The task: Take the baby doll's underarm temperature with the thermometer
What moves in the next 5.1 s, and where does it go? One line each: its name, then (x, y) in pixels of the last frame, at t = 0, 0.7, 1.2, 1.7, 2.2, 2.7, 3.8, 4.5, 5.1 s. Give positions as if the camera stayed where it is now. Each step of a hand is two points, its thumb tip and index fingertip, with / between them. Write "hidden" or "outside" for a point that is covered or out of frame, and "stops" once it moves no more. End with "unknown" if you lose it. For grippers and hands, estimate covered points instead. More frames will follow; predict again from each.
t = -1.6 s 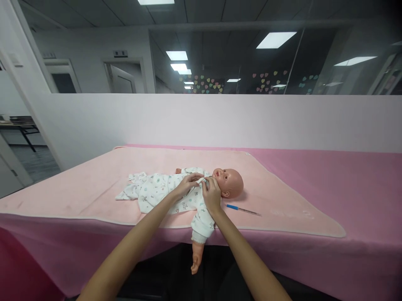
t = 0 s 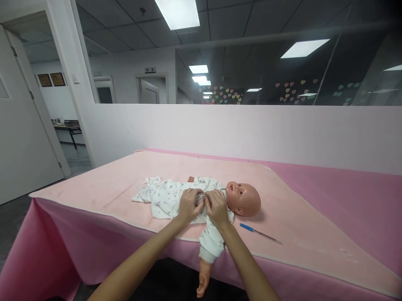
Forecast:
left hand: (203, 198)/(204, 195) (202, 199)/(204, 197) (202, 199)/(204, 199) (203, 201)/(203, 201) (202, 199)/(199, 206) (205, 200)/(206, 199) (181, 197)/(188, 196) (189, 202)/(192, 200) (189, 206)/(191, 201)
right hand: (208, 197)/(203, 197) (209, 197)/(207, 198) (208, 196)/(208, 198) (209, 197)/(207, 199) (209, 197)/(207, 198) (210, 196)/(207, 198) (191, 202)/(189, 201) (196, 201)/(194, 203) (196, 200)/(193, 202)

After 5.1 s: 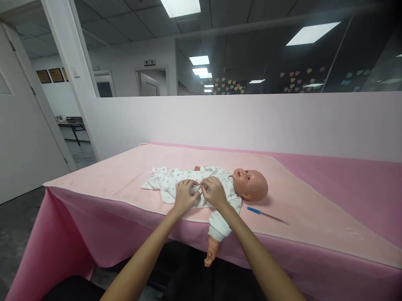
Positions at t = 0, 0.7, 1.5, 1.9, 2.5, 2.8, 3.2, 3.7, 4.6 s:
glass thermometer with blue end: (266, 215) (266, 215) (266, 215) (266, 215) (266, 215) (266, 215) (266, 215) (266, 215) (256, 202)
left hand: (196, 192)/(198, 187) (196, 190)/(198, 188) (184, 184)/(184, 189) (194, 184)/(195, 181) (186, 181)/(186, 190) (194, 183)/(192, 185) (190, 183)/(188, 190) (183, 183)/(184, 181) (181, 185)/(184, 182)
right hand: (203, 186)/(200, 188) (202, 187)/(200, 188) (204, 183)/(202, 183) (208, 182)/(206, 182) (214, 180)/(211, 180) (214, 179)/(211, 180) (214, 179)/(210, 179) (283, 221)/(282, 216) (250, 195)/(255, 209)

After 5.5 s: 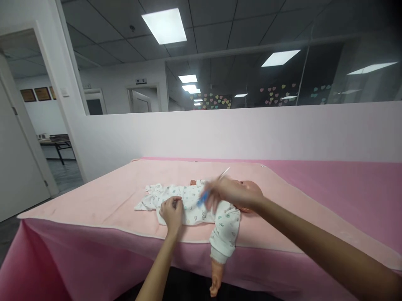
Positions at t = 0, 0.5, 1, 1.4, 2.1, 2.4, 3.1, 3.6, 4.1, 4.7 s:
glass thermometer with blue end: (212, 187) (222, 204) (233, 196) (264, 225) (267, 228) stops
left hand: (179, 204)/(182, 202) (180, 204)/(183, 202) (181, 204)/(184, 202) (211, 203)/(215, 200) (225, 198)/(227, 197) (221, 196)/(222, 194) (224, 195)/(225, 193) (220, 193)/(221, 191) stops
right hand: (229, 154)/(223, 170) (222, 186)/(222, 203) (232, 186)/(233, 195) (257, 217)/(260, 223) (240, 204)/(238, 200) (225, 197)/(217, 191) (228, 196)/(226, 187) (226, 194)/(223, 188) stops

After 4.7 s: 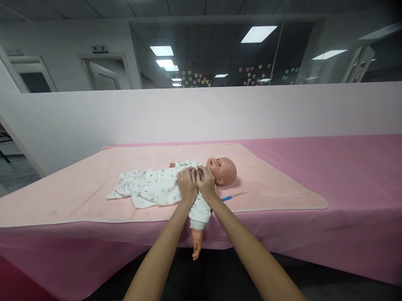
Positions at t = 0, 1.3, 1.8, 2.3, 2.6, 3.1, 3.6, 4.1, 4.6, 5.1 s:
left hand: (194, 171)/(195, 170) (195, 174)/(198, 170) (194, 175)/(200, 171) (185, 178)/(189, 174) (187, 179)/(191, 178) (188, 179)/(189, 175) (190, 177)/(190, 175) (189, 176)/(190, 175) (175, 181)/(179, 176) (176, 182)/(178, 180)
right hand: (199, 172)/(196, 169) (203, 172)/(198, 168) (203, 171)/(198, 167) (206, 172)/(201, 169) (202, 177)/(197, 174) (193, 176)/(192, 177) stops

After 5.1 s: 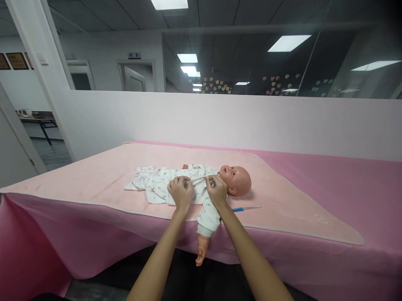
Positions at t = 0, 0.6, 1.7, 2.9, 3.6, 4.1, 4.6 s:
glass thermometer with blue end: (246, 208) (246, 208) (246, 208) (246, 208) (246, 207) (219, 167) hidden
white patterned baby onesie: (173, 184) (173, 184) (174, 184) (175, 183) (176, 183) (179, 187) (181, 188)
left hand: (188, 183)/(190, 181) (189, 185)/(191, 182) (190, 181)/(192, 180) (170, 190)/(171, 180) (211, 178)/(210, 176) (200, 157)/(198, 159) (206, 161)/(205, 161)
right hand: (208, 178)/(206, 180) (209, 178)/(207, 180) (208, 178)/(207, 180) (212, 179)/(207, 176) (259, 207)/(254, 207) (236, 167)/(232, 170) (209, 160)/(209, 158)

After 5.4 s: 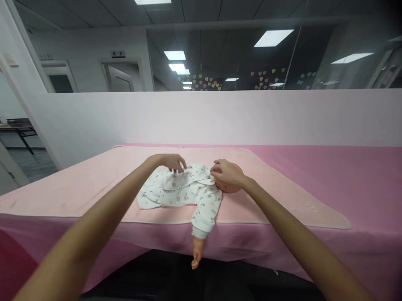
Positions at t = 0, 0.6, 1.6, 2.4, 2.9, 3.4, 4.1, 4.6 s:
left hand: (182, 172)/(185, 171) (189, 168)/(186, 169) (186, 165)/(182, 171) (185, 165)/(182, 171) (182, 166)/(181, 170) unknown

